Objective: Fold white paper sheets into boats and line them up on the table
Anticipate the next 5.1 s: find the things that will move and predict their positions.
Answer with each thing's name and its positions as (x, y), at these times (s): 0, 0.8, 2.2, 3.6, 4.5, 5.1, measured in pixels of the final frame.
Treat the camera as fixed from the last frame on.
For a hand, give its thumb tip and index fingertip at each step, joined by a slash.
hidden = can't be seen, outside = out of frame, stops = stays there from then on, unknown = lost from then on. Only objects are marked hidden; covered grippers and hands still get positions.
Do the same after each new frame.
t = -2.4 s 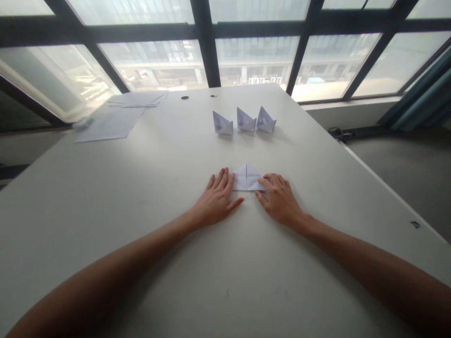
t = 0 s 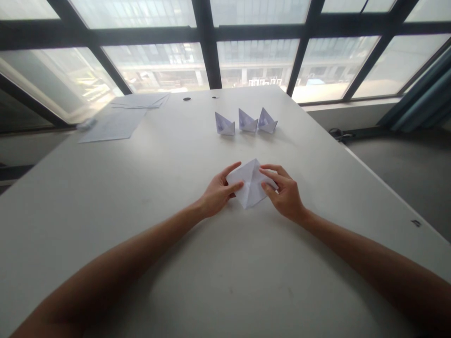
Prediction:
partly folded white paper boat: (251, 183) (252, 191) (252, 190) (255, 192) (253, 187) (252, 186)
left hand: (245, 181)/(240, 162) (253, 204)/(255, 179) (248, 228)/(265, 211) (251, 222)/(264, 200) (252, 215)/(256, 187) (251, 215)/(261, 196)
right hand: (264, 184)/(257, 170) (251, 198)/(249, 176) (262, 189)/(254, 174) (266, 193)/(253, 178) (258, 191)/(259, 175) (264, 190)/(255, 178)

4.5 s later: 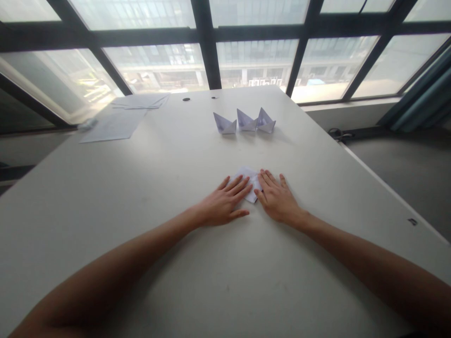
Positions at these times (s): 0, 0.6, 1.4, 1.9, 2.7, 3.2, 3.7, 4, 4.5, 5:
partly folded white paper boat: (252, 186) (250, 186) (251, 187) (251, 184) (249, 194) stops
left hand: (250, 214)/(254, 187) (249, 214)/(259, 195) (246, 205)/(253, 183) (241, 190)/(243, 190) (244, 195)/(249, 178) (250, 206)/(249, 178) (241, 203)/(232, 177) (238, 192)/(234, 177) (237, 190)/(239, 180) (239, 190)/(240, 187)
right hand: (256, 190)/(257, 175) (262, 190)/(253, 177) (262, 189)/(255, 182) (266, 188)/(256, 183) (263, 185)/(258, 182) (244, 207)/(244, 180) (250, 202)/(255, 179) (251, 200)/(256, 179) (259, 190)/(256, 182) (260, 191)/(256, 183)

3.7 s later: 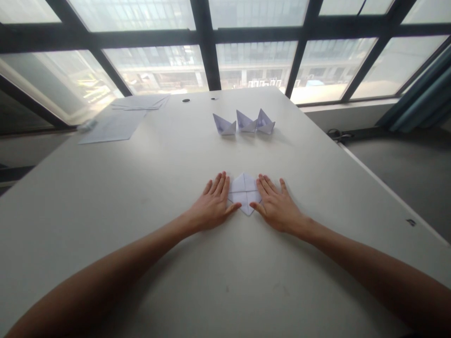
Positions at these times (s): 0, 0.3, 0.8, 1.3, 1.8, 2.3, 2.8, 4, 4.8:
partly folded white paper boat: (245, 193) (246, 194) (247, 195) (248, 195) (251, 189) (246, 184) (246, 185) (244, 187) (245, 189)
left hand: (240, 204)/(231, 178) (237, 193)/(234, 178) (236, 191)/(238, 181) (238, 192)/(240, 188) (236, 186)/(238, 190) (235, 192)/(242, 192) (239, 185)/(243, 176) (238, 204)/(245, 181) (239, 205)/(247, 183)
right hand: (249, 203)/(254, 180) (250, 201)/(255, 180) (258, 191)/(255, 183) (260, 191)/(255, 184) (261, 184)/(260, 188) (262, 189)/(256, 189) (259, 185)/(256, 186) (231, 201)/(245, 177) (232, 201)/(246, 178)

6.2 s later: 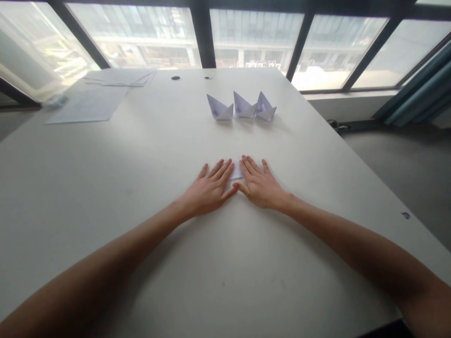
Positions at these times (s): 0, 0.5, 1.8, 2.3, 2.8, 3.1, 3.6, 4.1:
left hand: (236, 188)/(235, 165) (237, 191)/(233, 165) (236, 190)/(228, 165) (237, 183)/(227, 172) (233, 173)/(235, 168) (240, 178)/(240, 163) (230, 172)/(237, 160) (230, 166)/(233, 157)
right hand: (233, 182)/(239, 161) (230, 189)/(231, 164) (236, 183)/(242, 163) (241, 179)/(240, 165) (240, 172)/(241, 165) (238, 173)/(237, 163) (242, 172)/(236, 165) (247, 167)/(239, 159)

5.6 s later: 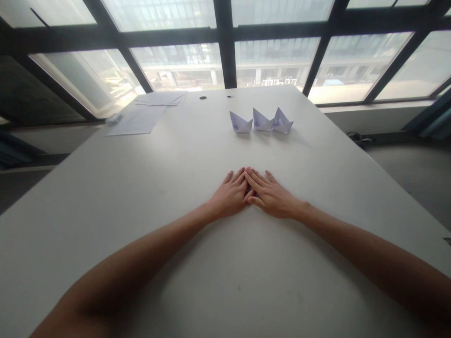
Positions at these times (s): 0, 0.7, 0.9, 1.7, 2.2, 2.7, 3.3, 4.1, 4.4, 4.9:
left hand: (255, 194)/(257, 175) (255, 193)/(253, 171) (255, 194)/(253, 172) (254, 193)/(252, 172) (255, 194)/(252, 172) (257, 193)/(253, 171) (257, 195)/(259, 174) (257, 195)/(257, 174) (257, 195)/(254, 173) (256, 190)/(247, 160)
right hand: (247, 199)/(243, 173) (250, 192)/(251, 173) (248, 196)/(247, 176) (252, 191)/(248, 182) (249, 195)/(254, 174) (258, 189)/(255, 173) (257, 188)/(258, 172) (264, 183)/(260, 171) (257, 187)/(259, 174) (257, 188)/(256, 171)

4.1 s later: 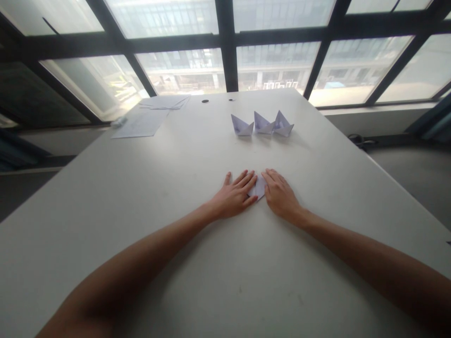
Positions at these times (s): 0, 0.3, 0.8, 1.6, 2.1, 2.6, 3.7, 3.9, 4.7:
partly folded white paper boat: (259, 187) (257, 186) (255, 183) (255, 194) (255, 196) (252, 180) (253, 184) (253, 186) (253, 189)
left hand: (258, 197)/(258, 176) (258, 197)/(255, 175) (257, 192)/(248, 162) (257, 186)/(247, 194) (257, 184)/(245, 194) (257, 185)/(254, 180) (251, 178)/(252, 183) (246, 171)/(248, 179) (248, 174)/(248, 178)
right hand: (265, 185)/(261, 173) (258, 189)/(260, 176) (258, 190)/(257, 173) (256, 185)/(264, 192) (258, 184)/(268, 194) (253, 191)/(256, 190) (256, 196)/(260, 203) stops

